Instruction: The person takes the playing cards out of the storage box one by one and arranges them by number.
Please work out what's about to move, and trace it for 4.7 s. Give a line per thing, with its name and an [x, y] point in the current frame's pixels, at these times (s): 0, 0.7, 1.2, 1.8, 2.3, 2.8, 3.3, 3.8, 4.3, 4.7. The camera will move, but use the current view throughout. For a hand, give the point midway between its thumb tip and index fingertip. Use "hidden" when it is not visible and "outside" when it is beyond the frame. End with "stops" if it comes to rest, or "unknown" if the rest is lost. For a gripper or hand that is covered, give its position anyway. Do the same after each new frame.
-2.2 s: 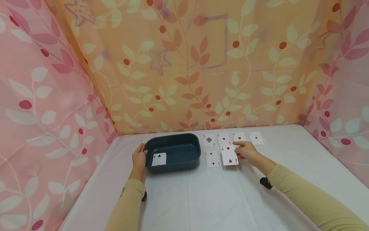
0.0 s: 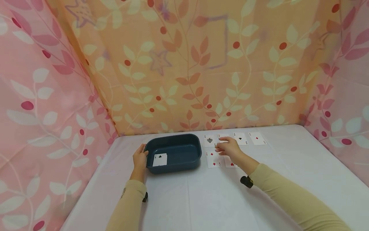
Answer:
two of clubs playing card: [160, 160] [160, 160] [160, 160] [160, 160] [160, 160] [162, 160] [160, 158] [160, 158] [162, 152] [175, 147]
right hand: [218, 141] [193, 143] [174, 149] [163, 158] [164, 162] [165, 162] [162, 155] [162, 156] [165, 147] [178, 141]

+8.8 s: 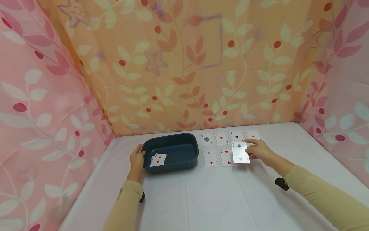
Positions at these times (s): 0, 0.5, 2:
right hand: [246, 147] [252, 150] [214, 142]

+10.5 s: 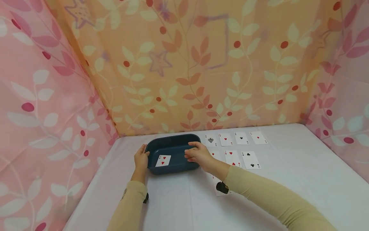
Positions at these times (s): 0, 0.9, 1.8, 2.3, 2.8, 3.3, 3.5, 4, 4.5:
right hand: [186, 148] [166, 153] [165, 163] [164, 161] [162, 160] [163, 163] [163, 163] [162, 159] [165, 151]

